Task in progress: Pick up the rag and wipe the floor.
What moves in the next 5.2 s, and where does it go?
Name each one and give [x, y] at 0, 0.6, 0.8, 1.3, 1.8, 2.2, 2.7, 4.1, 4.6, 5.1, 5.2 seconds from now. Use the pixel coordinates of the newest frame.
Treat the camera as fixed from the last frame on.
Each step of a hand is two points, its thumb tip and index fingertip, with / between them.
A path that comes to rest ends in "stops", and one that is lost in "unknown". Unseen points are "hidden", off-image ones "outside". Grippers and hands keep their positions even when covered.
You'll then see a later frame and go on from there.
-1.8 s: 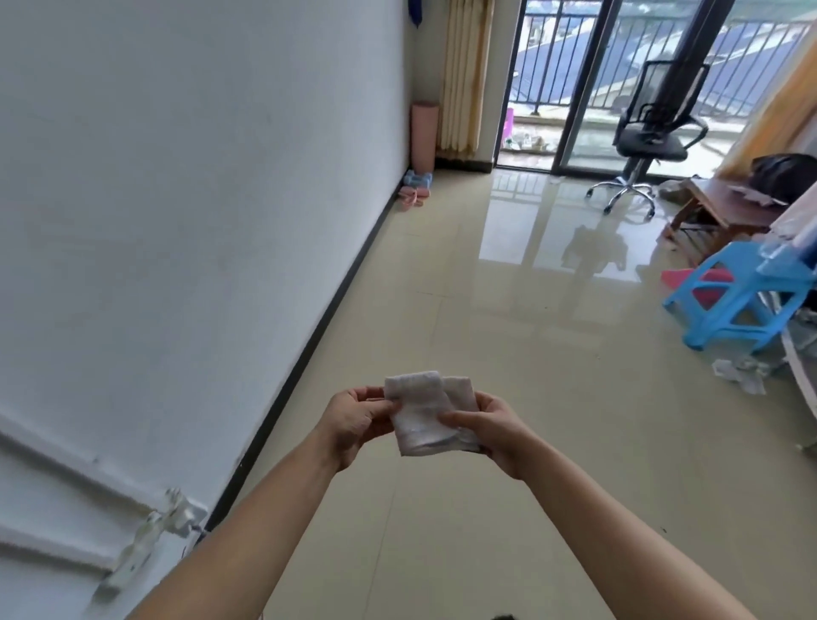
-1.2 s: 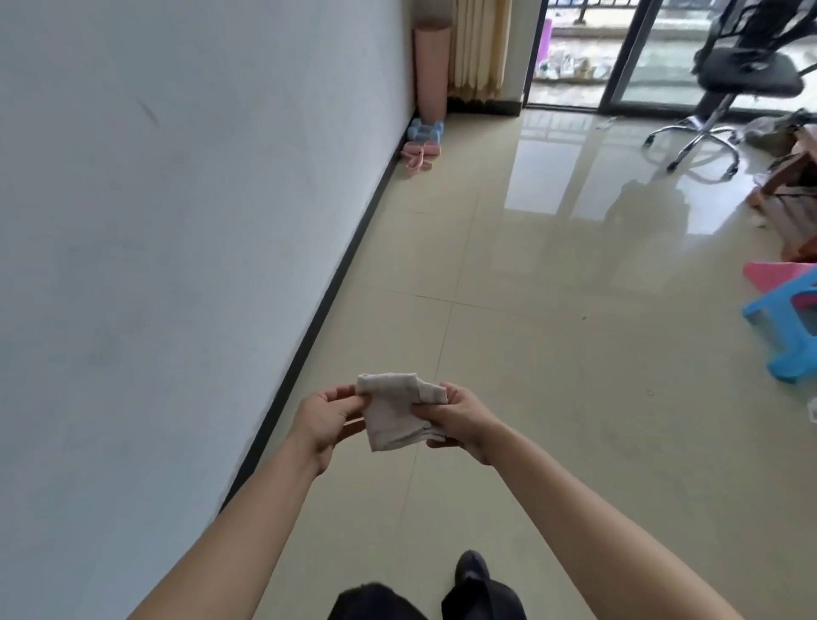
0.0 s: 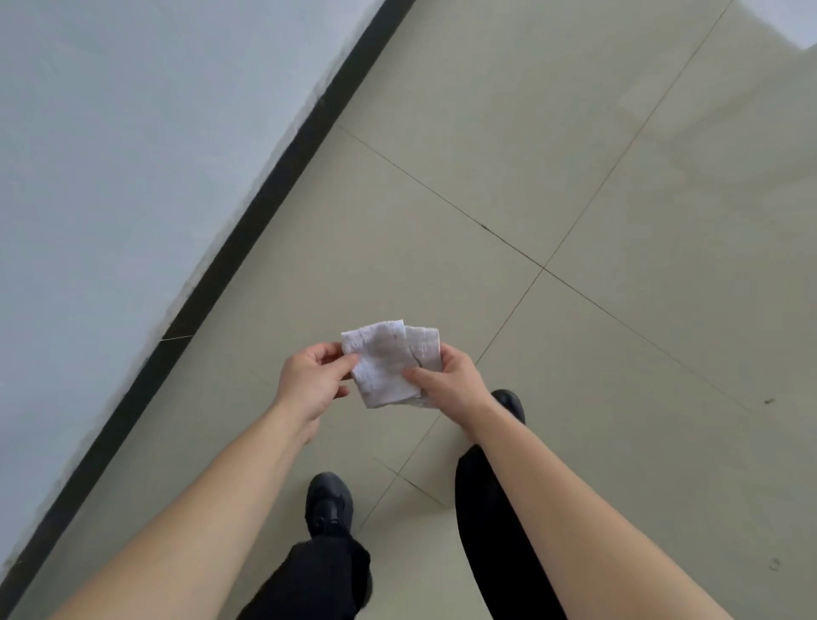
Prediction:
white cloth rag: [391, 364] [408, 235] [416, 175] [406, 172] [367, 172] [428, 118] [360, 190] [266, 408] [252, 435] [223, 402] [231, 424]
left hand: [356, 356]/[355, 352] [359, 295]/[355, 281] [356, 301]/[356, 285] [358, 298]/[357, 282] [361, 302]/[356, 282] [361, 302]/[354, 284] [345, 287]/[345, 269] [192, 444]/[198, 425] [206, 528]/[194, 513] [245, 572]/[228, 567] [245, 574]/[227, 567]
right hand: [412, 376]/[402, 360] [410, 238]/[404, 242] [418, 192]/[417, 181] [410, 192]/[405, 177] [377, 188]/[366, 178] [417, 136]/[419, 121] [362, 210]/[357, 192] [284, 411]/[272, 411] [268, 442]/[252, 438] [243, 412]/[218, 408] [252, 434]/[233, 431]

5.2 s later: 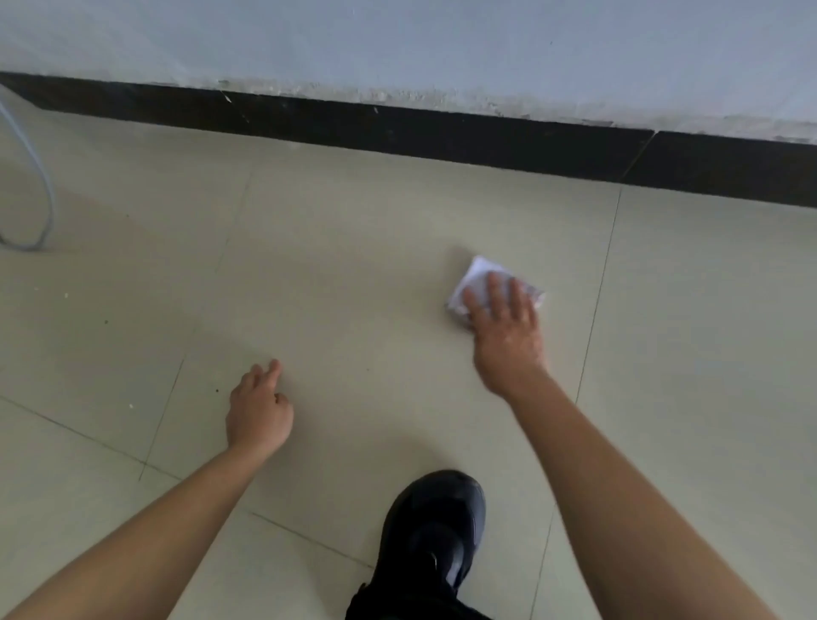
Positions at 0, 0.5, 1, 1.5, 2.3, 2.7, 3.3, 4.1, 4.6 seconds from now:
white cloth rag: [492, 293] [531, 264] [440, 345] [384, 306] [285, 289] [204, 412] [443, 288] outside outside
left hand: [271, 397]/[271, 364] [252, 362]/[257, 336] [256, 374]/[257, 338] [219, 447]/[225, 420] [166, 412]/[176, 393] [156, 415]/[175, 392] [178, 400]/[179, 379] [616, 398]/[663, 353] [779, 405]/[758, 377]
right hand: [491, 333]/[475, 298] [549, 302]/[522, 268] [429, 392]/[428, 371] [383, 329]/[381, 299] [276, 312]/[275, 291] [214, 439]/[201, 426] [429, 320]/[430, 290] outside outside

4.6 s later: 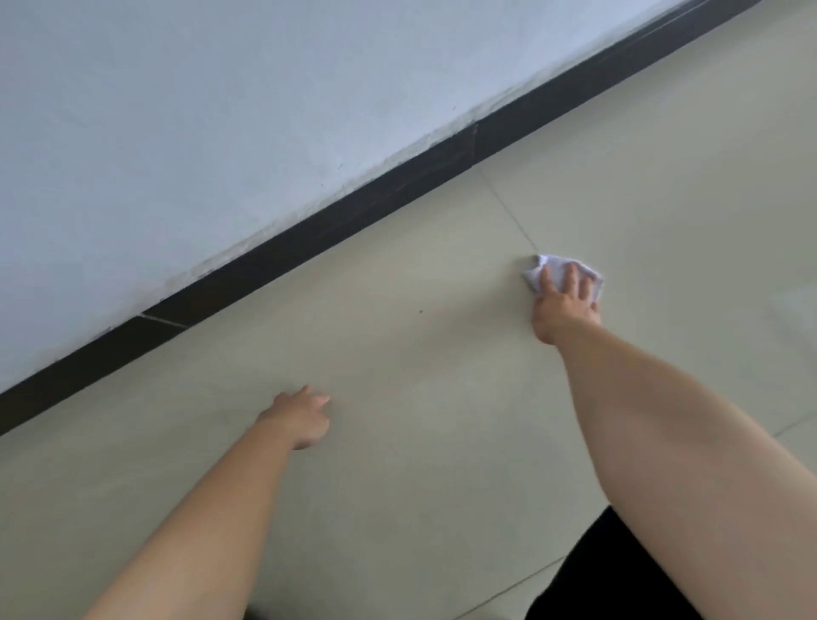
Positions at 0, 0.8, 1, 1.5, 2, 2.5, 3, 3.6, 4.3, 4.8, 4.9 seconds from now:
white cloth rag: [564, 277] [744, 258] [658, 199] outside [737, 271] [599, 487] outside outside outside outside outside
left hand: [317, 411]/[326, 388] [586, 306]/[583, 225] [586, 302]/[585, 221] [590, 299]/[590, 216] [596, 301]/[587, 221] [584, 305]/[571, 237] [662, 462]/[671, 434] [569, 560]/[606, 541] [570, 548]/[608, 542] stops
right hand: [546, 300]/[547, 264] [712, 268]/[733, 241] [638, 218]/[647, 182] [792, 205]/outside [714, 298]/[726, 261] [559, 530]/[586, 479] outside outside outside outside outside/[493, 606]

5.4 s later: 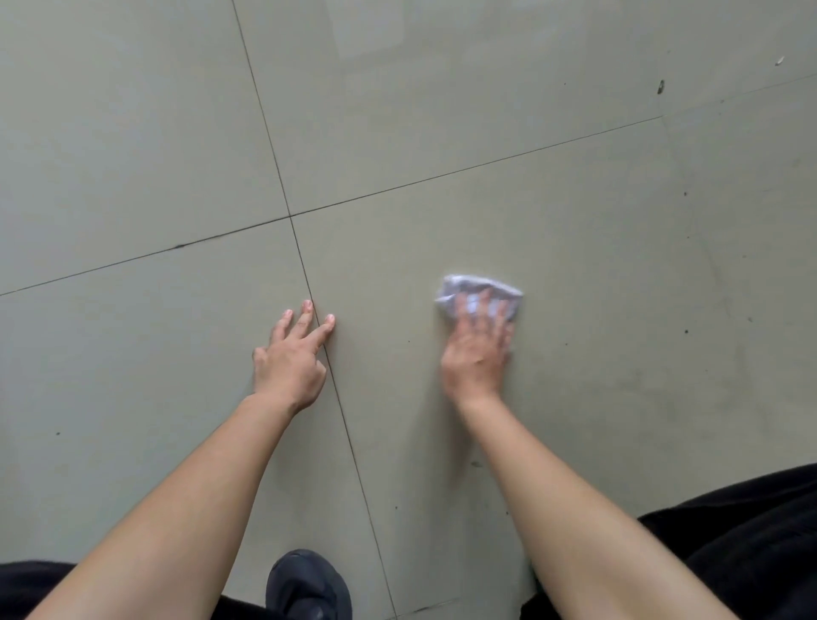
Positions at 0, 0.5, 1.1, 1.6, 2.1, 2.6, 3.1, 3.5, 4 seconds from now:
white cloth rag: [479, 298] [569, 365] [477, 458] [643, 371] [597, 418] hidden hidden hidden hidden
left hand: [304, 359]/[329, 314] [355, 357]/[373, 307] [417, 366]/[458, 339] [413, 369]/[459, 336] [453, 349]/[478, 327] unknown
right hand: [461, 336]/[462, 300] [544, 391]/[559, 356] [479, 516]/[461, 468] [598, 383]/[619, 360] [616, 434]/[600, 434] unknown

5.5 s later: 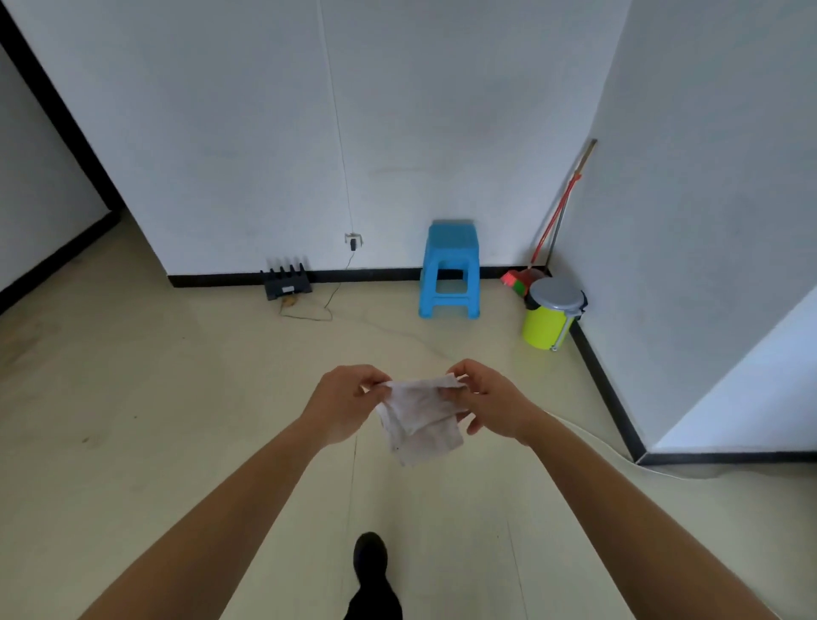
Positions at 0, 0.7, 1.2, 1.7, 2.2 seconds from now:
white cloth rag: [420, 417] [460, 204] [468, 162] [461, 167] [461, 212]
left hand: [385, 386]/[392, 387] [419, 183]/[414, 189] [431, 150]/[425, 155] [432, 153]/[427, 157] [435, 221]/[436, 226]
right hand: [451, 391]/[450, 387] [473, 196]/[474, 197] [476, 153]/[476, 160] [467, 162]/[467, 164] [460, 217]/[461, 215]

